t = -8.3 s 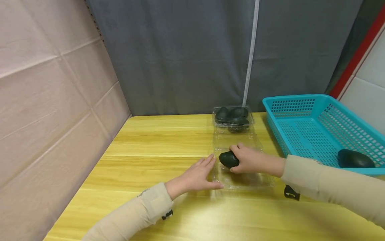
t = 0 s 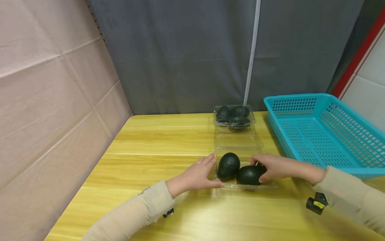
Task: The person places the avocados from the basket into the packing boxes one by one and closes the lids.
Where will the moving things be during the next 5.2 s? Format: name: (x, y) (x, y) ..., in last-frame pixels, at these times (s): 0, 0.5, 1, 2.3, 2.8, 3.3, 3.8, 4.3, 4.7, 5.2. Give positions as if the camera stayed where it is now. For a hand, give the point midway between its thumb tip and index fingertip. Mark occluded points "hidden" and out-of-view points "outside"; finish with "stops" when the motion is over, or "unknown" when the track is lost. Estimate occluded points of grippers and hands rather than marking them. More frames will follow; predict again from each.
clear plastic clamshell box: (242, 159) (242, 159) (242, 159) (242, 160) (242, 160) (243, 158) (242, 154) (239, 148) (238, 145) (237, 149)
dark green avocado: (229, 166) (229, 166) (229, 166) (229, 166) (229, 166) (229, 166) (227, 168) (226, 161) (224, 153) (224, 150)
dark green avocado: (251, 175) (251, 179) (251, 179) (251, 179) (251, 179) (251, 179) (250, 176) (247, 166) (244, 158) (243, 155)
right hand: (255, 177) (256, 164) (262, 143) unknown

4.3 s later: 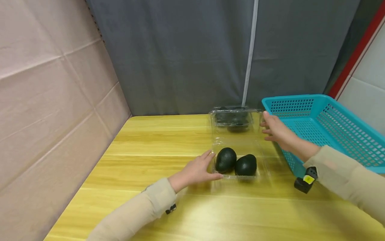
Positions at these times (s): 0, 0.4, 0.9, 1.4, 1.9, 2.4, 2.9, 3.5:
dark green avocado: (226, 160) (224, 153) (223, 150) (224, 149) (223, 149) (223, 145) (224, 142) (223, 141)
dark green avocado: (246, 166) (243, 157) (242, 155) (242, 154) (242, 154) (241, 149) (241, 145) (240, 145)
left hand: (219, 165) (217, 157) (214, 155) (211, 159) (213, 162) (214, 158) stops
right hand: (266, 113) (265, 120) (265, 137) (265, 152) (263, 158) (262, 152) (260, 148) (259, 148)

